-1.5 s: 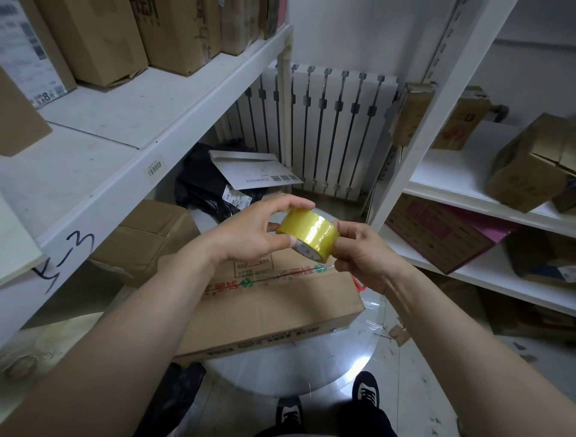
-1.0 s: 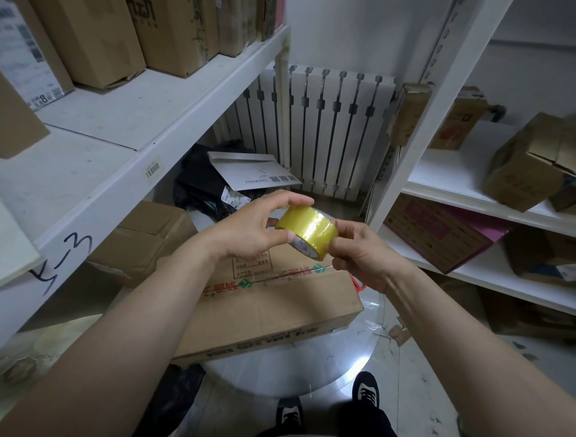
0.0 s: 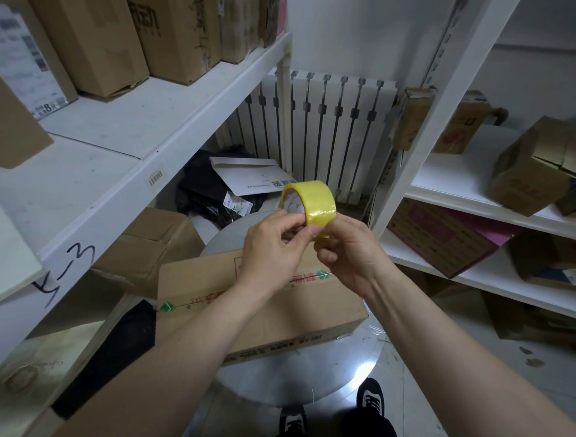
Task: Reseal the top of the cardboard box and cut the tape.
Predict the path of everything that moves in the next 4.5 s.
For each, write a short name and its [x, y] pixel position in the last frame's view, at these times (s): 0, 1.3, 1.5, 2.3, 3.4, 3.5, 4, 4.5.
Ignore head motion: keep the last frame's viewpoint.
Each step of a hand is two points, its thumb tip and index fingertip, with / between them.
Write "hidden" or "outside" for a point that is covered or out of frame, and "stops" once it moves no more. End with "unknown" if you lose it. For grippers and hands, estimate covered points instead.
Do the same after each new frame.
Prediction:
yellow tape roll: [308, 205] [310, 209] [309, 207] [307, 203] [312, 213] [314, 214] [316, 217] [322, 214]
left hand: [318, 224]/[314, 223] [308, 218]/[312, 225] [311, 217]/[313, 222] [301, 203]/[303, 206] [307, 212]/[313, 207] [311, 217]/[316, 209] [312, 221]/[314, 214] [319, 231]/[314, 229]
right hand: [317, 235]/[315, 226] [318, 232]/[324, 223] [316, 240]/[310, 223] [316, 219]/[305, 214] [319, 229]/[309, 229] [323, 219]/[319, 234] [317, 225]/[306, 225] [327, 207]/[325, 231]

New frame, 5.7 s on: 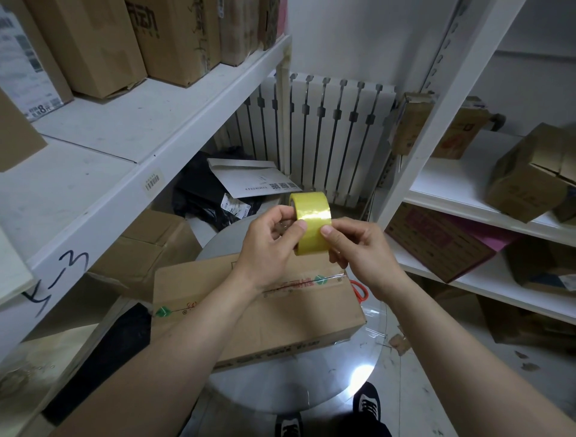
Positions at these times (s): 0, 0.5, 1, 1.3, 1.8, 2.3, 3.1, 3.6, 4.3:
left hand: [305, 222]/[306, 215] [305, 227]/[307, 220] [304, 229]/[303, 224] [306, 234]/[305, 228] [312, 239]/[309, 234] [312, 242]/[306, 238] [311, 233]/[308, 228] [312, 236]/[306, 231] [318, 240]/[310, 238]
right hand: [323, 228]/[312, 232] [327, 214]/[325, 249] [328, 217]/[321, 230] [329, 223]/[330, 230] [326, 219]/[329, 227] [323, 220]/[324, 220] [318, 224]/[320, 230] [321, 240]/[320, 232] [328, 227]/[325, 230]

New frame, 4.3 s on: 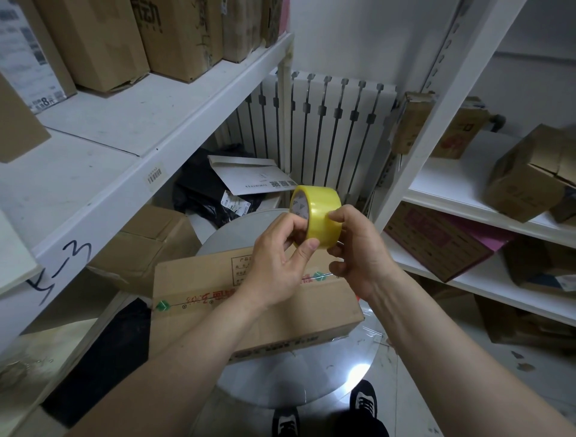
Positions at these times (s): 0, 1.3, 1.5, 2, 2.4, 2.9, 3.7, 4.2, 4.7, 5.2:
yellow tape roll: [317, 214] [319, 222] [320, 223] [317, 221] [315, 221] [314, 220] [319, 222] [315, 225] [313, 229] [312, 244]
left hand: [317, 235]/[310, 233] [319, 241]/[312, 238] [319, 241]/[312, 238] [314, 237]/[307, 235] [315, 238]/[309, 236] [315, 239]/[310, 236] [317, 243]/[310, 240] [314, 243]/[310, 240] [310, 245]/[306, 241] [298, 221]/[308, 237]
right hand: [328, 222]/[325, 225] [332, 231]/[332, 232] [334, 233]/[333, 232] [330, 228]/[327, 229] [328, 224]/[326, 229] [322, 224]/[321, 230] [323, 248]/[325, 234] [320, 233]/[322, 236] [321, 224]/[325, 231] [319, 241]/[317, 241]

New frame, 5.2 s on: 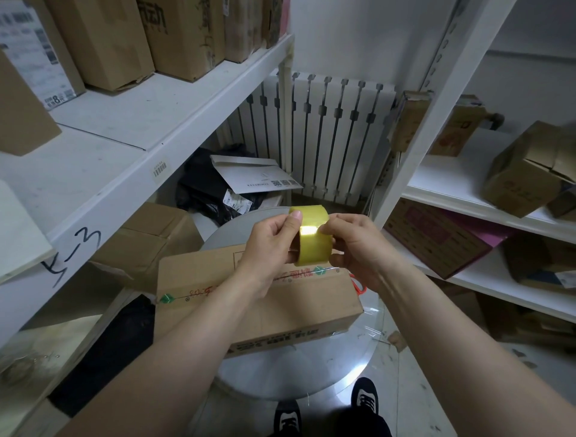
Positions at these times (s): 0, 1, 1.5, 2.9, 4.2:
yellow tape roll: [311, 234] [307, 226] [307, 220] [312, 208] [312, 204]
left hand: [297, 211]/[307, 228] [302, 211]/[300, 235] [299, 216]/[294, 239] [309, 212]/[303, 227] [305, 224]/[306, 221]
right hand: [317, 231]/[316, 230] [314, 227]/[314, 230] [310, 229]/[305, 225] [318, 210]/[320, 223] [314, 222]/[310, 211]

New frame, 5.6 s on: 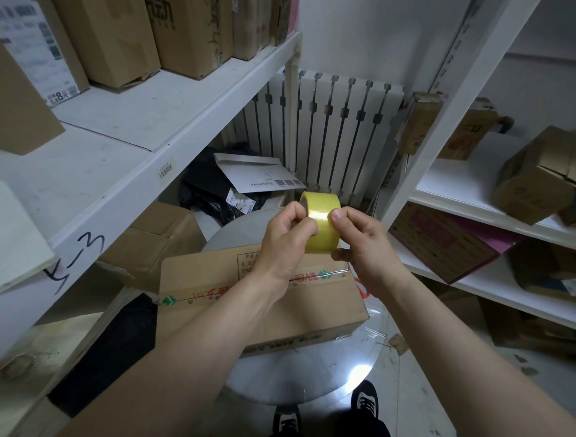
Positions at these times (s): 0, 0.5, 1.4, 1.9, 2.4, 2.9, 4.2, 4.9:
yellow tape roll: [320, 221] [317, 215] [323, 212] [320, 233] [325, 237] [326, 237] [322, 237] [326, 227]
left hand: [318, 227]/[306, 231] [313, 232]/[312, 226] [319, 230]/[323, 213] [322, 218]/[330, 214] [322, 229]/[336, 229] [335, 229]/[339, 228] [313, 238]/[325, 231] [317, 213]/[314, 212]
right hand: [330, 211]/[327, 232] [328, 216]/[327, 231] [339, 208]/[326, 217] [330, 202]/[328, 188] [341, 205]/[327, 207] [340, 201]/[328, 207] [335, 204]/[326, 207] [343, 200]/[339, 205]

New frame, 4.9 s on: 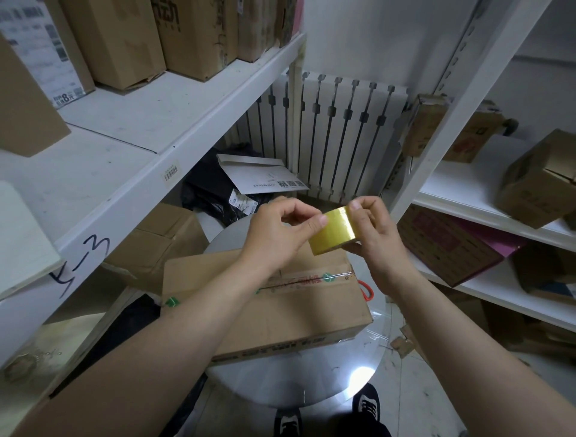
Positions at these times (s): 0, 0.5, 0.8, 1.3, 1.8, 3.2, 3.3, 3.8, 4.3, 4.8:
yellow tape roll: [332, 231] [338, 230] [336, 231] [343, 242] [346, 247] [376, 285] [376, 291] [377, 304] [373, 308] [381, 347]
left hand: [323, 217]/[320, 215] [314, 217]/[314, 230] [290, 222]/[285, 226] [292, 221]/[316, 221] [318, 228]/[324, 220] [338, 238]/[337, 237] [339, 234]/[340, 234] [329, 230]/[331, 229] [338, 230]/[333, 224] [335, 227]/[332, 223]
right hand: [349, 204]/[345, 209] [344, 212]/[350, 216] [351, 211]/[353, 223] [366, 212]/[339, 236] [372, 227]/[347, 259] [370, 277]/[380, 294] [369, 277]/[379, 294] [378, 290]/[377, 306] [379, 313]/[378, 314] [373, 302]/[391, 337]

